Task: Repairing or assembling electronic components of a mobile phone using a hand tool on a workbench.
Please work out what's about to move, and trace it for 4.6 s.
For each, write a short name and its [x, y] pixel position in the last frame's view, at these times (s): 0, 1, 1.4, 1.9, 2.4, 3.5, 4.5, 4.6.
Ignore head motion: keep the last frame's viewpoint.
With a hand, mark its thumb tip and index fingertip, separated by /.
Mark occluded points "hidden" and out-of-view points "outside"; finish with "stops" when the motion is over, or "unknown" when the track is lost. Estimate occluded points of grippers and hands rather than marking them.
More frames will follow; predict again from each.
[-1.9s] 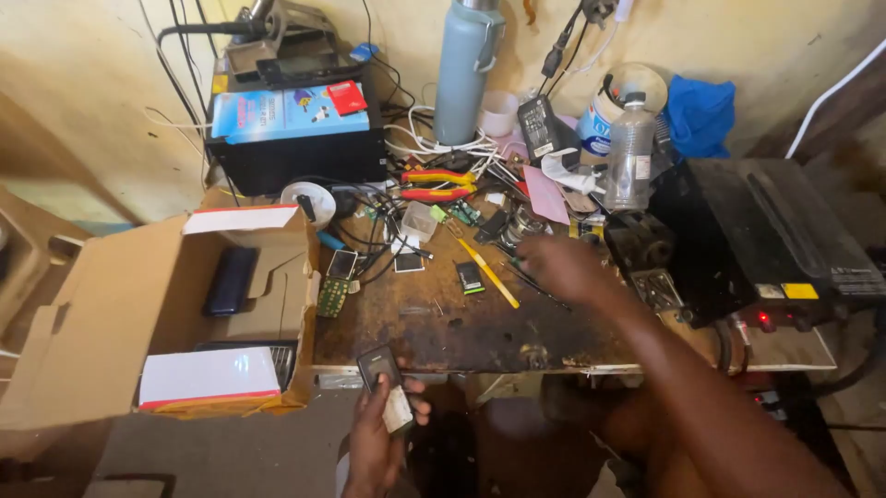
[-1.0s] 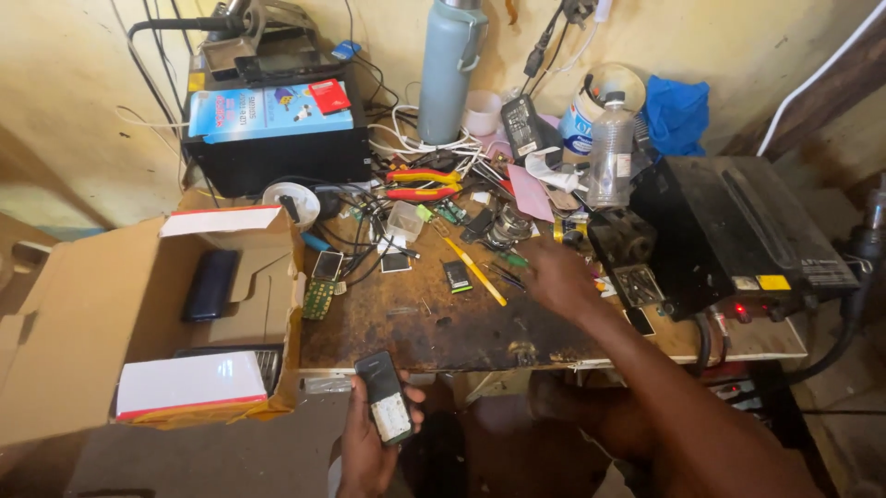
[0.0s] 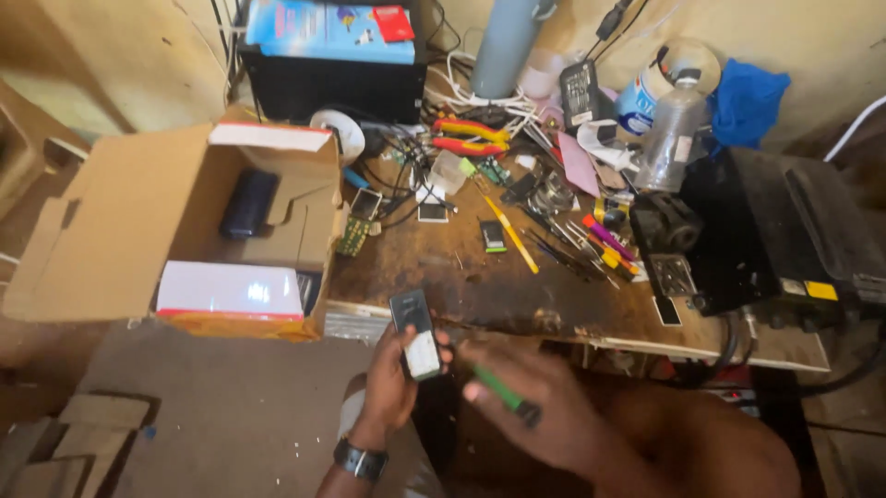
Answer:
black keypad mobile phone: [417, 335] [412, 339] [411, 338] [412, 340] [414, 340] [437, 328] stops
green-handled screwdriver: [494, 385] [465, 397] [463, 396] [469, 400] [471, 399] [475, 395] stops
left hand: [410, 327]/[429, 318] [413, 345]/[428, 316] [413, 347]/[425, 318] [416, 346]/[424, 318] [408, 343]/[411, 307] [439, 358]/[441, 306] [427, 356]/[439, 304] [426, 357]/[436, 306]
right hand: [470, 393]/[460, 354] [439, 387]/[436, 366] [437, 381]/[435, 369] [440, 383]/[441, 368] [443, 381]/[444, 365] [446, 375]/[441, 362] stops

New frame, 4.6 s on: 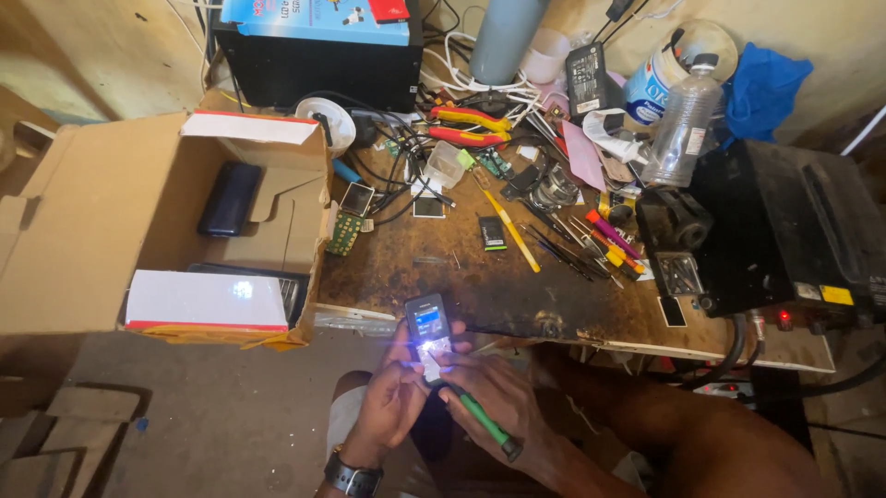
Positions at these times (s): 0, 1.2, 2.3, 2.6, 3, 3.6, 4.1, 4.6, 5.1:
left hand: [422, 369]/[433, 313] [433, 367]/[430, 311] [437, 362]/[429, 308] [436, 359]/[430, 309] [435, 359]/[433, 312] [438, 359]/[439, 312] stops

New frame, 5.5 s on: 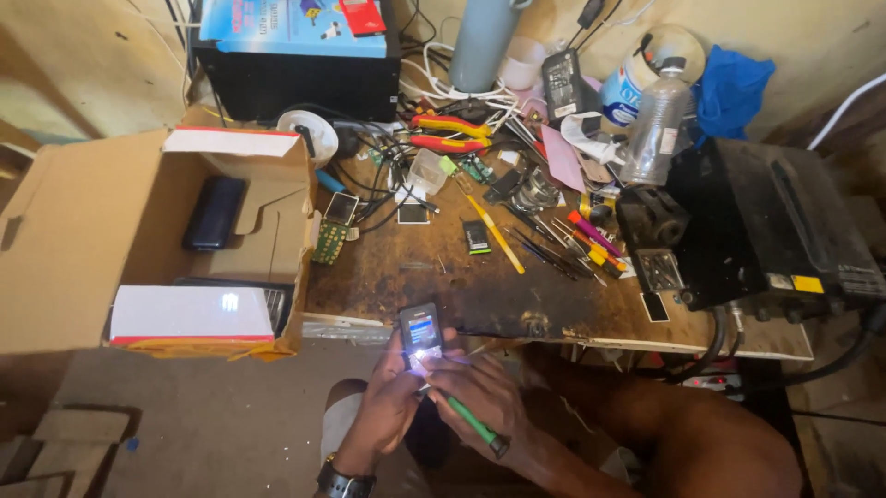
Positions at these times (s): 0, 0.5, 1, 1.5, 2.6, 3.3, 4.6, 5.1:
green-handled screwdriver: [464, 412] [470, 410] [472, 411] [468, 413] [466, 415] [466, 416] [467, 416] [484, 402]
right hand: [434, 390]/[428, 382] [439, 390]/[433, 377] [440, 388]/[435, 378] [436, 390]/[431, 379] [434, 390]/[432, 380] [434, 391]/[432, 380] [432, 394]/[426, 381] [446, 381]/[442, 366]

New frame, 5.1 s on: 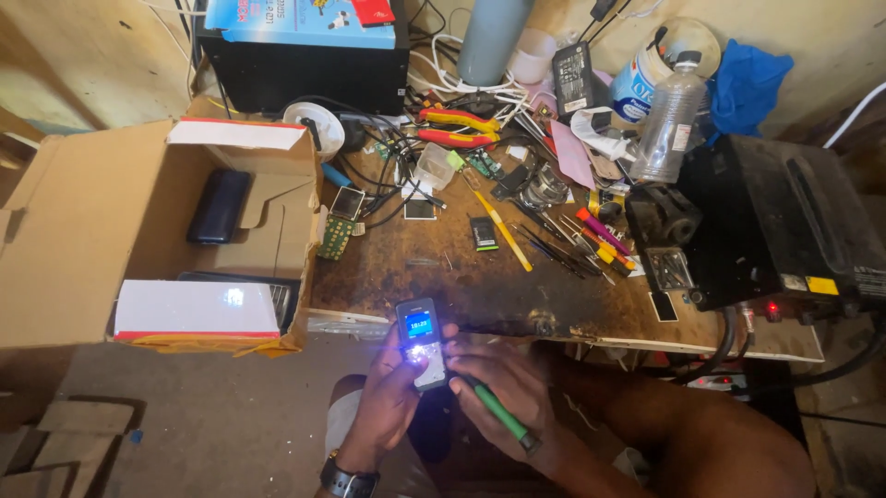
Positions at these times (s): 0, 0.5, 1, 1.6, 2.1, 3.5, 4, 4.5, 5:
black keypad mobile phone: [421, 343] [416, 345] [415, 345] [415, 345] [415, 346] [414, 349] [412, 348] [412, 352] [419, 361]
green-handled screwdriver: [491, 403] [502, 403] [562, 424] [578, 393] [554, 401] [515, 405] [514, 391] [505, 376] [512, 359]
left hand: [429, 354]/[428, 314] [427, 353]/[425, 313] [427, 352]/[424, 314] [428, 352]/[423, 314] [428, 353]/[426, 317] [427, 350]/[428, 322] [426, 351]/[427, 321] [426, 353]/[429, 327] [421, 357]/[443, 340]
right hand: [453, 380]/[449, 365] [460, 374]/[454, 356] [510, 385]/[515, 364] [525, 357]/[528, 335] [502, 371]/[505, 341] [470, 379]/[472, 357] [476, 366]/[479, 346] [481, 359]/[475, 349] [479, 346]/[467, 346]

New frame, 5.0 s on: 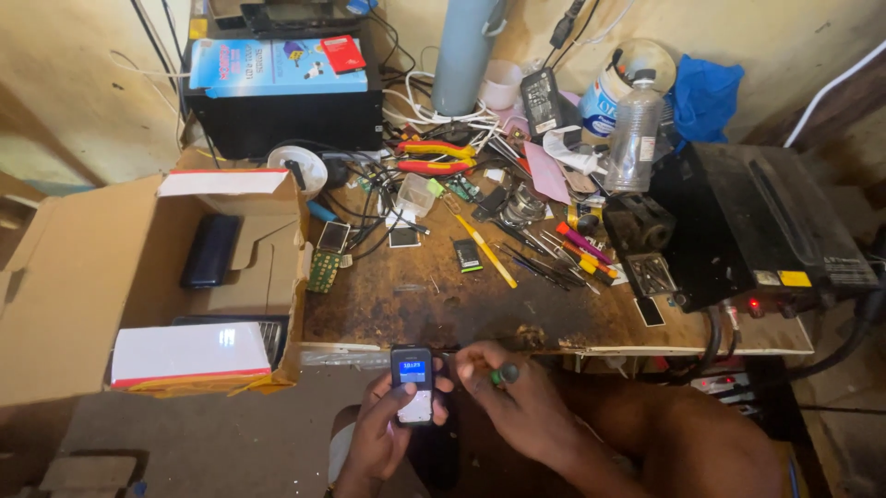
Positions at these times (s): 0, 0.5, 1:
right hand: [466, 367]/[457, 367] [465, 357]/[448, 352] [458, 371]/[438, 359]

